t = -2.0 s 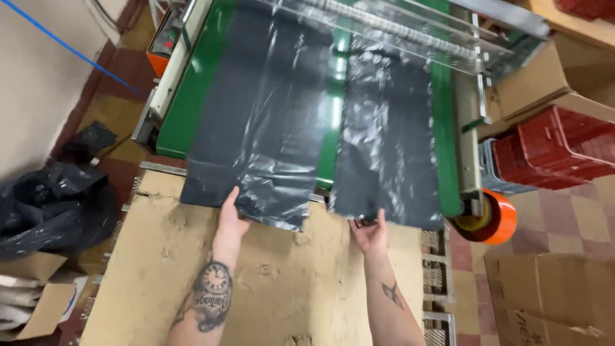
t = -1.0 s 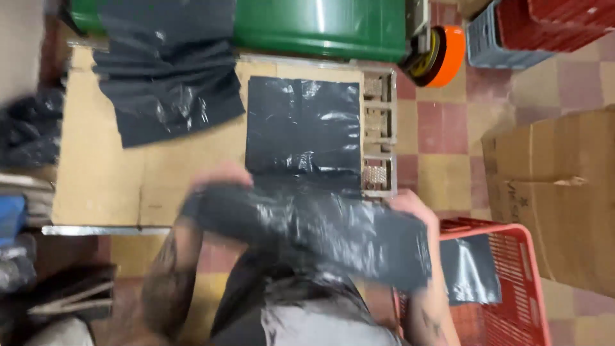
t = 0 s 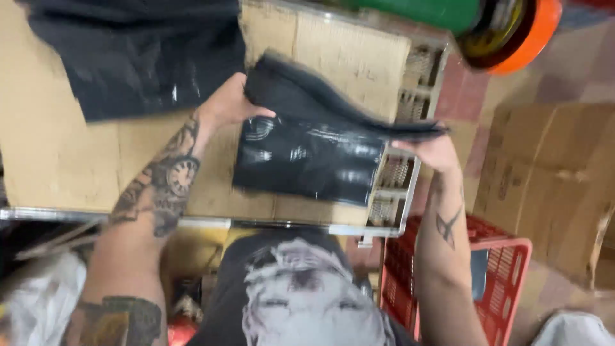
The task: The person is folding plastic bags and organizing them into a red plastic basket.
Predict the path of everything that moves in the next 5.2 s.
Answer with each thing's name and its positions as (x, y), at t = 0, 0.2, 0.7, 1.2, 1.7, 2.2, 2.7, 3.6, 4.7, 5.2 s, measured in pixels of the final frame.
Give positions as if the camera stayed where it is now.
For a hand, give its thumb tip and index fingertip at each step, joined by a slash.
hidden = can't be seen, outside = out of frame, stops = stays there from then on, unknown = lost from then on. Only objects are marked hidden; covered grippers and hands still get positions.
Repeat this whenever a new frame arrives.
black plastic bag: (317, 135) (311, 154) (312, 152) (337, 161) (344, 170) (345, 171) (343, 160) stops
black plastic bag: (144, 48) (144, 48) (144, 48) (144, 48) (144, 48) (147, 102) outside (90, 314) (56, 139) outside
left hand: (276, 116)/(275, 105) (251, 133)/(255, 141) (281, 157)/(261, 132) (297, 191)/(280, 190) (349, 198)/(344, 176) (213, 122)/(211, 101) (178, 51)/(185, 43) (124, 219)/(96, 217) (100, 110)/(77, 103) (85, 60)/(75, 51)
right hand: (396, 146)/(399, 136) (382, 175)/(369, 171) (346, 158)/(369, 133) (300, 136)/(327, 119) (344, 156)/(339, 140) (312, 188)/(317, 171) (242, 200)/(243, 196) (263, 215)/(281, 191) (258, 102)/(274, 92) (239, 62)/(248, 45)

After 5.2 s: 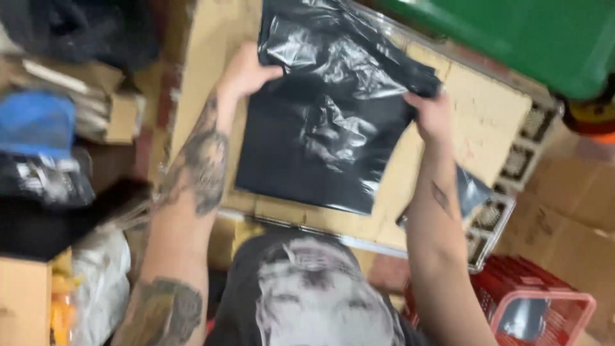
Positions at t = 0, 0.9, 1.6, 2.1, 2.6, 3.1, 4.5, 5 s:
black plastic bag: (327, 106) (331, 122) (372, 155) (339, 141) (503, 216) (489, 228) (354, 188) (554, 297)
left hand: (283, 70)/(270, 59) (274, 121)/(255, 90) (364, 182)/(359, 174) (328, 171)/(315, 145) (410, 206)/(402, 206) (422, 217)/(415, 196) (330, 174)/(315, 146) (459, 228)/(460, 215)
right hand: (400, 91)/(411, 77) (352, 120)/(379, 94) (405, 137)/(410, 125) (345, 111)/(347, 86) (502, 176)/(507, 167) (469, 185)/(473, 177) (363, 157)/(375, 138) (544, 283)/(562, 277)

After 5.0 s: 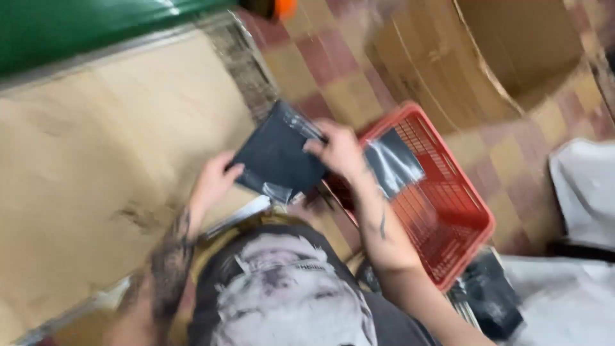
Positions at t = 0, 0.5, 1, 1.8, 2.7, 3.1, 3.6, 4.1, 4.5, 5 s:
black plastic bag: (281, 154) (440, 162) (378, 163) (388, 162) stops
left hand: (242, 167)/(237, 156) (410, 163)/(408, 148) (366, 191)/(357, 155) (193, 220)/(184, 222) outside outside outside outside outside outside
right hand: (301, 146)/(308, 129) (480, 151)/(491, 139) (374, 156)/(386, 131) (320, 161)/(320, 156) (230, 186)/(240, 146) (225, 186)/(242, 138) (222, 185)/(236, 144) (222, 186)/(236, 144) stops

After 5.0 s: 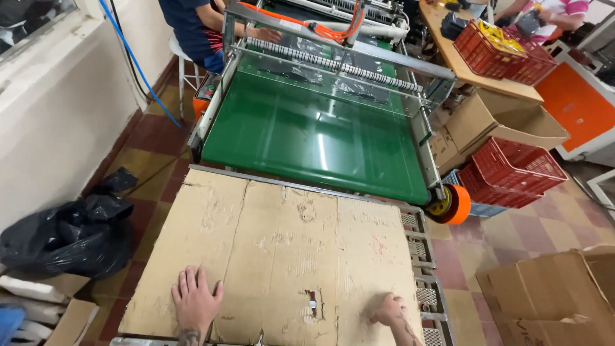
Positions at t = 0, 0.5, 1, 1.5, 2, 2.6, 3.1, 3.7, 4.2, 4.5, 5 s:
black plastic bag: (365, 79) (365, 79) (365, 79) (365, 79) (365, 79) (410, 115) (505, 274) (393, 261) (376, 243) (384, 233) (373, 254)
left hand: (221, 283)/(201, 268) (221, 284)/(201, 270) (221, 275)/(202, 266) (263, 232)/(263, 231) (265, 184)/(273, 187) (337, 237)/(328, 214) (419, 329)/(429, 330) (336, 253)/(327, 245) (336, 249)/(330, 247) (329, 247)/(331, 243) (355, 269)/(352, 251)
right hand: (368, 321)/(392, 296) (368, 322)/(392, 298) (370, 322)/(388, 300) (355, 249)/(355, 249) (361, 199)/(356, 206) (404, 219)/(401, 222) outside (400, 284)/(409, 285) (399, 270)/(404, 268) (417, 278)/(413, 268) (370, 275)/(375, 256)

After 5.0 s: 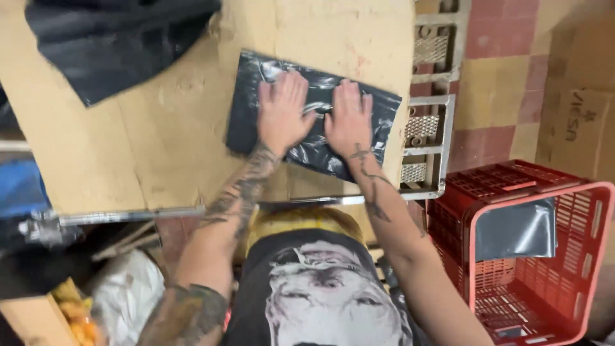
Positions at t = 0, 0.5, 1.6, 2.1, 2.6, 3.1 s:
black plastic bag: (312, 115) (322, 124) (345, 140) (340, 134) stops
black plastic bag: (120, 40) (120, 40) (120, 40) outside (127, 72) (148, 108)
left hand: (309, 115)/(303, 87) (266, 146)/(251, 143) (230, 126)/(224, 112) (125, 11)/(129, 5) (171, 220)/(167, 196) (157, 200)/(129, 203)
right hand: (332, 120)/(341, 91) (280, 98)/(309, 74) (328, 128)/(335, 105) (254, 192)/(255, 176) (238, 140)/(255, 136) (253, 187)/(268, 162)

